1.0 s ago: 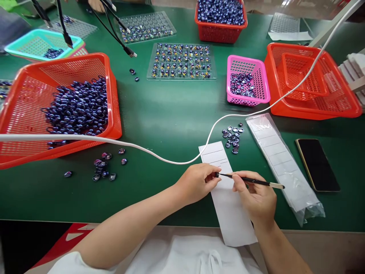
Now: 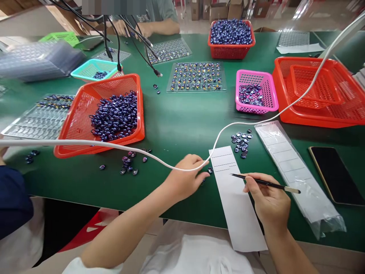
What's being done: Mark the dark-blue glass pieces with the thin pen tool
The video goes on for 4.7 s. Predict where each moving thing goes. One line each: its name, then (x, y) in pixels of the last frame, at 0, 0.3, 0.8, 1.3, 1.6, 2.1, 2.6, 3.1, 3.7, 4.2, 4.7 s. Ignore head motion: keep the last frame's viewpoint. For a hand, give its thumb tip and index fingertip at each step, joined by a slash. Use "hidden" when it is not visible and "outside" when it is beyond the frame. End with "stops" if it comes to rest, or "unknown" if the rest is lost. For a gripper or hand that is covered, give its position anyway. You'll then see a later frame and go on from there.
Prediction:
black tweezers with pale end: (266, 183) (266, 180) (257, 167) (257, 168) (256, 167) (266, 170) (267, 180) (263, 182) (260, 184) (259, 184) (255, 189)
dark-blue oval piece: (210, 171) (209, 170) hidden hidden hidden hidden (226, 171) (224, 172) stops
left hand: (205, 170)/(208, 163) (210, 170)/(211, 172) (214, 171)/(224, 173) (216, 173)/(226, 170) (216, 174)/(226, 170) (217, 171)/(225, 168) (228, 177)/(231, 172) (224, 177)/(229, 171) stops
right hand: (248, 178)/(248, 176) (250, 177)/(249, 175) (244, 165)/(245, 166) (244, 165)/(245, 166) (244, 165)/(244, 166) (252, 167)/(251, 168) (251, 174)/(251, 174) (246, 179)/(245, 175) (243, 181)/(241, 176) (242, 180)/(240, 175) (240, 185)/(237, 180)

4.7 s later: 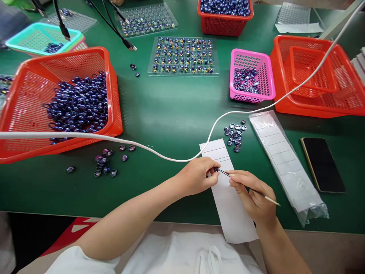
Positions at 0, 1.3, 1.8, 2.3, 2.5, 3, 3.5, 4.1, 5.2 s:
black tweezers with pale end: (250, 187) (250, 183) (248, 187) (260, 186) (265, 186) (258, 181) (266, 172) (249, 162) (255, 162)
dark-blue oval piece: (216, 169) (215, 169) (215, 168) (174, 164) (157, 162) (118, 158) stops
left hand: (216, 173)/(222, 170) (215, 174)/(221, 169) (216, 174)/(222, 169) (178, 161)/(186, 157) (132, 156)/(138, 149) (195, 184)/(192, 175) (192, 175)/(197, 177) (203, 169)/(216, 163) (205, 168)/(215, 164)

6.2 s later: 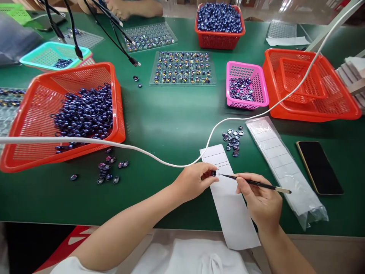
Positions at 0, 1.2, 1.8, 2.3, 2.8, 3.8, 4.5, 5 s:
black tweezers with pale end: (256, 183) (247, 183) (247, 184) (247, 183) (250, 183) (257, 175) (247, 171) (245, 170)
dark-blue oval piece: (213, 173) (213, 174) (214, 175) (214, 175) (212, 173) (95, 166) stops
left hand: (216, 179)/(217, 171) (218, 180)/(217, 173) (216, 179)/(217, 174) (217, 180)/(217, 175) (214, 178)/(215, 171) (198, 177)/(199, 177) (209, 176)/(213, 175) (209, 176)/(212, 175)
right hand: (239, 180)/(238, 176) (233, 180)/(231, 177) (232, 181)/(231, 178) (232, 180)/(231, 178) (235, 180)/(234, 176) (241, 174)/(240, 170) (234, 170)/(233, 169) (233, 168)/(233, 169)

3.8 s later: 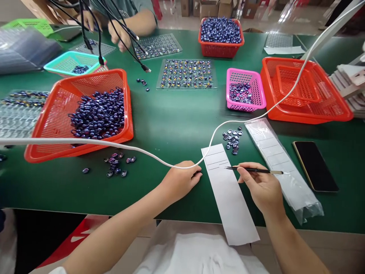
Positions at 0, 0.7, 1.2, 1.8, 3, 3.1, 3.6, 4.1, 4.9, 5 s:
black tweezers with pale end: (254, 170) (245, 167) (243, 166) (245, 166) (250, 185) (245, 184) (240, 182) (251, 178) stops
dark-blue oval piece: (197, 174) hidden hidden hidden (217, 178) (217, 178) (210, 177) (217, 173) stops
left hand: (199, 173)/(201, 173) (210, 172)/(213, 171) (210, 172)/(213, 172) (209, 172)/(214, 171) (222, 176)/(221, 175) (221, 174)/(221, 176) (218, 179)/(222, 175) (218, 177)/(222, 171) stops
right hand: (239, 169)/(239, 166) (233, 166)/(232, 165) (232, 164)/(232, 165) (233, 165)/(233, 165) (240, 187)/(237, 185) (237, 186)/(234, 184) (234, 184)/(232, 181) (236, 176)/(235, 173) stops

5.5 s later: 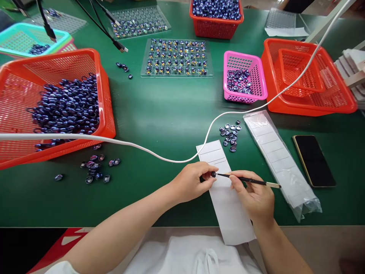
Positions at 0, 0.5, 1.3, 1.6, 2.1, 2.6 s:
black tweezers with pale end: (248, 180) (248, 187) (248, 185) (247, 183) (248, 180) (256, 176)

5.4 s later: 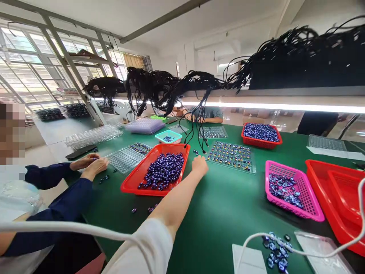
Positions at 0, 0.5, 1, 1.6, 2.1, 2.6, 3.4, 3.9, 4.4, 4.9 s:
small bunch of dark-blue oval pieces: (196, 153) (198, 169) (200, 192) (213, 261) (216, 271) (216, 271) hidden hidden hidden hidden

